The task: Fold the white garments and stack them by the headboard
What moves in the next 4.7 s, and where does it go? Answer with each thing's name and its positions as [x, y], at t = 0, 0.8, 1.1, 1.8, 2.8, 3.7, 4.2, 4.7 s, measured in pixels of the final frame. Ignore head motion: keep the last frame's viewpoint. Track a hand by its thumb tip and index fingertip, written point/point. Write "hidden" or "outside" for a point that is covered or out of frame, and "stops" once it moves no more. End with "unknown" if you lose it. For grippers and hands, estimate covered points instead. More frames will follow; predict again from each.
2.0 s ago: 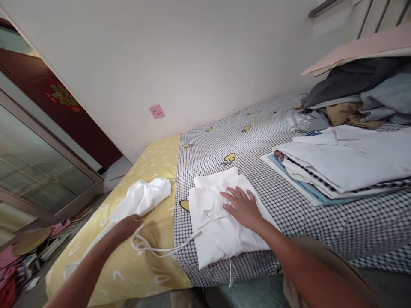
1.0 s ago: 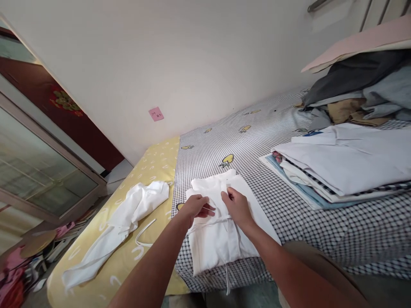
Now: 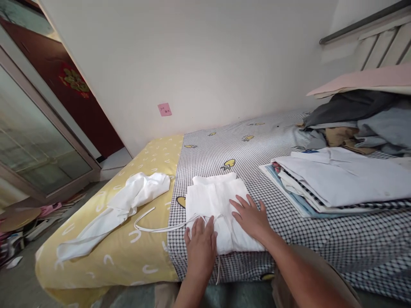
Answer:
left hand: [209, 233]/[212, 218] [217, 226]/[211, 211] [217, 227]/[211, 212] [182, 227]/[186, 223] [216, 220]/[220, 223] stops
right hand: [235, 212]/[230, 201] [228, 219]/[223, 203] [226, 219]/[217, 210] [221, 205]/[224, 210] [218, 205]/[221, 208] [221, 214]/[219, 216] [223, 205]/[227, 208] [241, 193]/[245, 201]

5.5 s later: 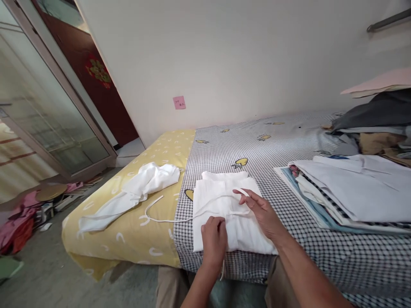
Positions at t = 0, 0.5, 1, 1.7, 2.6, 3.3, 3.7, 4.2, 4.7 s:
left hand: [219, 224]/[224, 222] [198, 214]/[198, 204] [207, 220]/[204, 201] [220, 215]/[218, 199] [227, 209]/[226, 216] [219, 200]/[215, 190] [229, 211]/[227, 205] [225, 210]/[222, 207] [215, 206]/[212, 206]
right hand: [244, 196]/[241, 204] [232, 208]/[229, 213] unknown

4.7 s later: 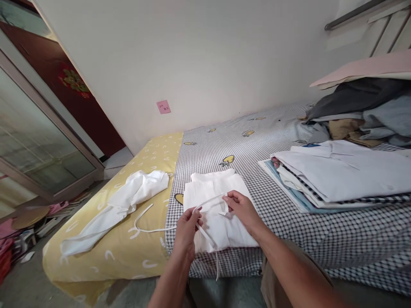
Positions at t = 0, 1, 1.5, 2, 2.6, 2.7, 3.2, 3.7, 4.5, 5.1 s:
left hand: [202, 208]/[201, 209] [185, 222]/[185, 216] [199, 215]/[192, 219] [247, 179]/[246, 183] [209, 206]/[210, 197] [213, 209]/[214, 201] [208, 204]/[208, 211] [208, 203]/[203, 214] [211, 202]/[210, 214] [214, 199]/[209, 213]
right hand: [222, 197]/[225, 202] [220, 214]/[220, 214] [219, 206]/[218, 208] [213, 212]/[210, 213] [213, 201]/[213, 211] [214, 201]/[214, 211] [211, 212]/[217, 210] [213, 210]/[208, 204] [217, 214]/[215, 217] [212, 211]/[213, 215]

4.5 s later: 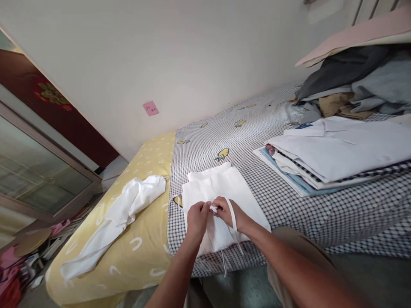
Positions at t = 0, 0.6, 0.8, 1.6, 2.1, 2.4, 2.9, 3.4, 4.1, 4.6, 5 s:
left hand: [210, 201]/[211, 213] [212, 197]/[209, 212] [211, 198]/[208, 213] [210, 204]/[212, 215] [212, 206]/[215, 216] [212, 207]/[216, 215] [209, 206]/[214, 214] [200, 209]/[205, 205] [192, 214]/[199, 211] [231, 228]/[224, 208] [231, 229]/[223, 208]
right hand: [218, 211]/[216, 215] [213, 209]/[214, 214] [212, 209]/[213, 209] [221, 192]/[217, 192] [223, 171]/[227, 172] [225, 141]/[226, 151] [227, 203]/[214, 196] [229, 201]/[239, 208] [240, 210]/[246, 213] [242, 211]/[247, 213] [239, 184]/[239, 186]

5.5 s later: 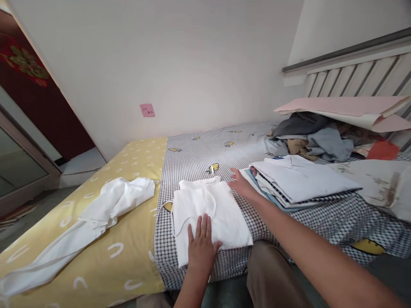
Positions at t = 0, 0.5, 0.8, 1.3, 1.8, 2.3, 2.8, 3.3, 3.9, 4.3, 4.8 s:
left hand: [216, 238]/[211, 217] [216, 239]/[212, 218] [217, 239]/[211, 218] [213, 237]/[210, 217] [175, 224]/[177, 228] [192, 219]/[184, 235] [189, 200]/[189, 215] [198, 202]/[196, 213] [197, 205]/[198, 218] [203, 210]/[197, 221] [234, 180]/[236, 180]
right hand: [227, 184]/[228, 170] [213, 218]/[210, 214] [212, 218]/[211, 218] [209, 211]/[209, 217] [210, 210]/[211, 215] [208, 210]/[212, 213] [207, 211]/[209, 213] [207, 216]/[208, 219] [204, 211]/[205, 220] [203, 215]/[198, 218] [204, 208]/[203, 221]

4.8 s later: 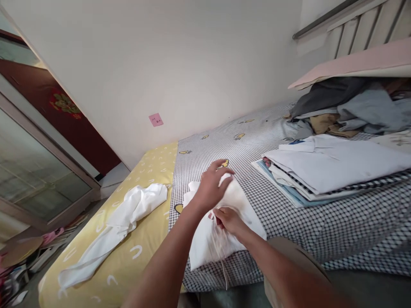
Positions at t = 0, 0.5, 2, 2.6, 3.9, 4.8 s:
left hand: [233, 177]/[237, 177] [206, 218]/[215, 212] [209, 217]/[211, 222] [211, 217]/[210, 221] [212, 219]/[216, 220] [213, 221]/[216, 221]
right hand: [213, 209]/[213, 222] [211, 206]/[216, 219] [217, 216]/[211, 215] [217, 216]/[213, 219] [217, 222]/[212, 209] [227, 228]/[229, 225]

